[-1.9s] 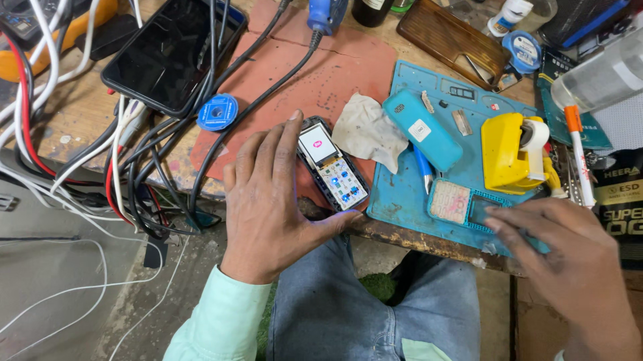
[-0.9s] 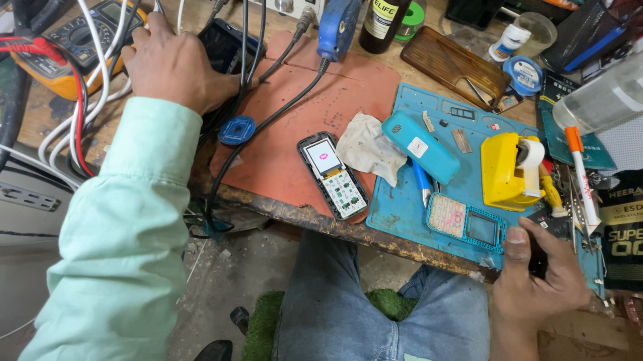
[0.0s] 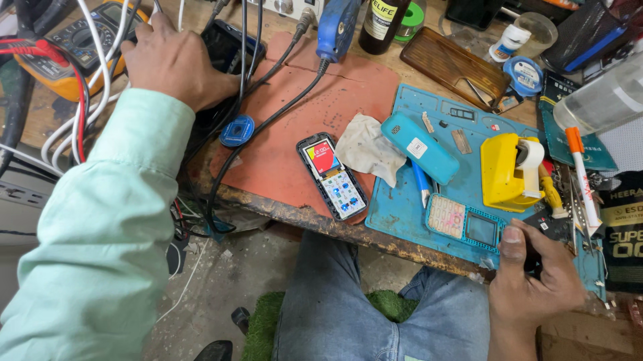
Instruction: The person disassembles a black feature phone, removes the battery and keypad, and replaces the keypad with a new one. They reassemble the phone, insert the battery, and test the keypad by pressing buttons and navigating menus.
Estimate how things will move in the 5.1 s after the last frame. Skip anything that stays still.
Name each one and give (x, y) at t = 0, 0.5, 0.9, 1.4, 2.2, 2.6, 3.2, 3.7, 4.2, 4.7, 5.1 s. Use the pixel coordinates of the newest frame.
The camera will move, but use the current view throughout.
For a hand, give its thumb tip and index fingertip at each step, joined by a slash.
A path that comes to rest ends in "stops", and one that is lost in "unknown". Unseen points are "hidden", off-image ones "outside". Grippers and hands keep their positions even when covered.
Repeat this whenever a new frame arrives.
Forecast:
black feature phone body: (332, 178) (332, 178) (332, 178) (335, 181) (329, 192) (330, 196) (328, 188) (332, 191) (351, 183) (351, 194) (354, 197)
teal front cover with keypad: (464, 224) (464, 224) (464, 224) (464, 224) (434, 199) (396, 174) (323, 187) (327, 191) (344, 182) (344, 202) (347, 205)
left hand: (243, 80)/(185, 43) (221, 111)/(168, 48) (218, 106)/(173, 40) (364, 237)/(308, 134) (358, 238)/(284, 146) (355, 246)/(280, 150) (339, 230)/(262, 149) (333, 226)/(270, 152) (353, 238)/(299, 145) (335, 215)/(331, 176) (331, 217)/(326, 185)
right hand: (512, 229)/(516, 228) (509, 229)/(514, 230) (507, 229)/(514, 229) (469, 251)/(489, 210) (444, 211)/(471, 186) (397, 191)/(416, 167) (328, 230)/(331, 196) (326, 230)/(338, 199) (349, 177)/(347, 155) (365, 210)/(360, 173) (366, 207)/(355, 181)

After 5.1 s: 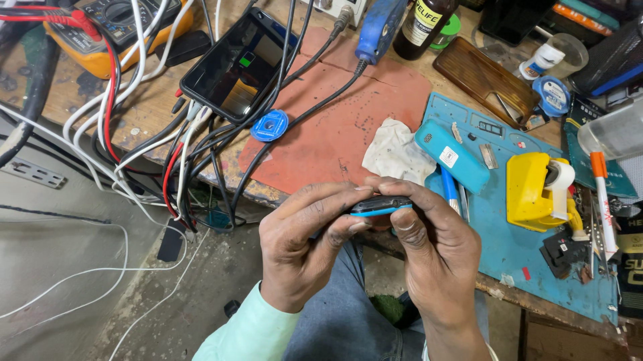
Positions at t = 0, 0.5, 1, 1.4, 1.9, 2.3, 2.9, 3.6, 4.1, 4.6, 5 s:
black feature phone body: (380, 203) (356, 197) (353, 202) (360, 194) (356, 205) (410, 207) (392, 213) (355, 201) (366, 190) (379, 148) (368, 174)
teal front cover with keypad: (380, 212) (356, 204) (354, 208) (360, 201) (356, 214) (407, 230) (395, 233) (360, 207) (365, 197) (379, 148) (368, 176)
left hand: (362, 222)/(360, 189) (339, 214)/(346, 181) (347, 213)/(347, 192) (340, 211)/(340, 184) (350, 227)/(341, 199) (379, 237)/(374, 192) (364, 239)/(370, 209) (353, 210)/(357, 188) (343, 197)/(347, 179) (345, 188)/(345, 171) (355, 198)/(361, 169)
right hand: (399, 215)/(386, 188) (382, 216)/(385, 187) (375, 213)/(377, 188) (406, 211)/(393, 184) (427, 220)/(405, 186) (431, 239)/(426, 201) (410, 243)/(408, 199) (371, 211)/(373, 189) (398, 204)/(398, 182) (385, 185)/(387, 147) (382, 200)/(385, 159)

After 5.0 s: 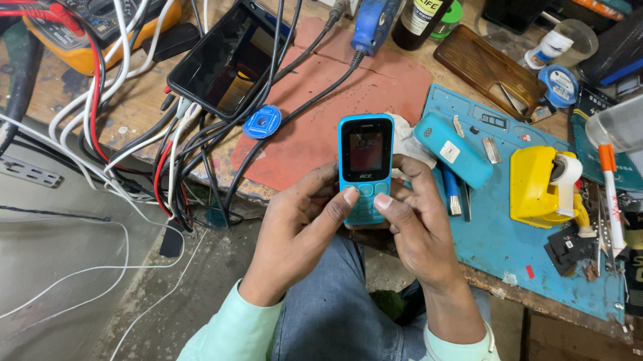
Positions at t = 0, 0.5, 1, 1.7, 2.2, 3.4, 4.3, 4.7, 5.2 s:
left hand: (352, 196)/(359, 165) (353, 214)/(348, 148) (354, 215)/(345, 142) (356, 214)/(346, 141) (355, 214)/(341, 139) (352, 222)/(343, 136) (350, 225)/(341, 137) (353, 234)/(333, 133) (355, 230)/(336, 133)
right hand: (380, 197)/(384, 154) (373, 209)/(403, 137) (371, 210)/(410, 133) (372, 207)/(410, 134) (378, 211)/(405, 136) (368, 214)/(403, 135) (368, 217)/(403, 135) (374, 218)/(401, 136) (367, 229)/(401, 136)

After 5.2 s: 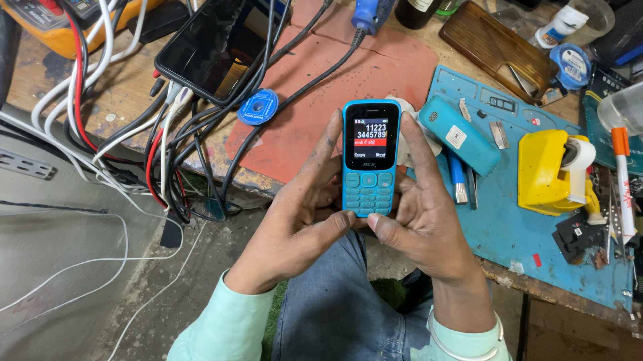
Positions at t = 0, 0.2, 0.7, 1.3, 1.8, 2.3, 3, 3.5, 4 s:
black feature phone body: (370, 158) (370, 159) (367, 161) (369, 168) stops
teal front cover with keypad: (370, 160) (370, 161) (367, 163) (369, 170) stops
left hand: (357, 220)/(336, 118) (358, 221)/(335, 120) (354, 221)/(330, 119) (359, 198)/(334, 116) (359, 200)/(335, 116) (358, 202)/(341, 119) (358, 199)/(339, 120) (358, 199)/(339, 119) (351, 207)/(337, 118)
right hand: (370, 218)/(405, 121) (368, 215)/(406, 118) (380, 214)/(403, 125) (377, 198)/(392, 128) (376, 190)/(383, 133) (377, 187)/(383, 145) (373, 194)/(381, 147) (373, 197)/(382, 146) (385, 196)/(383, 142)

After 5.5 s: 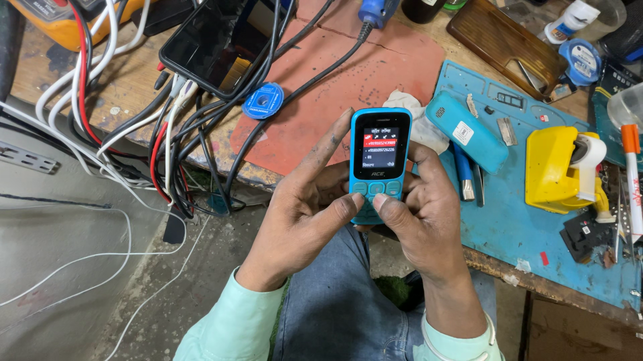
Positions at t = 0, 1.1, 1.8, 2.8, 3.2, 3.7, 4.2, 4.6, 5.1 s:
left hand: (357, 203)/(345, 115) (358, 203)/(344, 115) (359, 206)/(347, 117) (357, 206)/(343, 116) (358, 207)/(345, 117) (361, 207)/(348, 120) (361, 207)/(347, 120) (357, 207)/(344, 118) (355, 200)/(351, 135)
right hand: (379, 195)/(390, 141) (379, 195)/(387, 142) (379, 182)/(388, 144) (386, 192)/(389, 140) (387, 192)/(389, 140) (377, 192)/(390, 143) (377, 195)/(390, 146) (388, 193)/(390, 142) (390, 196)/(389, 142)

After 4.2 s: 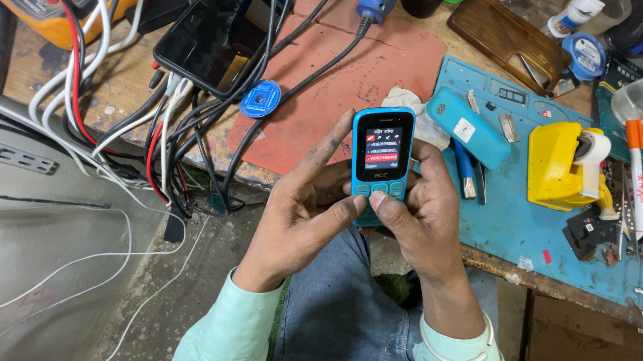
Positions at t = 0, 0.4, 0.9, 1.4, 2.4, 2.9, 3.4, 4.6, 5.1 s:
black feature phone body: (381, 167) (378, 166) (376, 168) (376, 168) (378, 169) (378, 169) (375, 169) (364, 178) (367, 181)
teal back cover with white sticker: (468, 128) (468, 128) (468, 128) (468, 128) (468, 128) (468, 128) (468, 128) (468, 128) (412, 85)
left hand: (361, 206)/(346, 117) (357, 205)/(343, 116) (354, 198)/(350, 133) (356, 203)/(356, 143) (357, 205)/(357, 143) (356, 206)/(356, 145) (354, 204)/(353, 143) stops
right hand: (377, 193)/(390, 144) (388, 191)/(390, 139) (391, 194)/(389, 139) (383, 198)/(390, 141) (378, 198)/(389, 141) (379, 200)/(389, 141) (393, 192)/(386, 141) (406, 186)/(427, 140) (411, 122)/(427, 92)

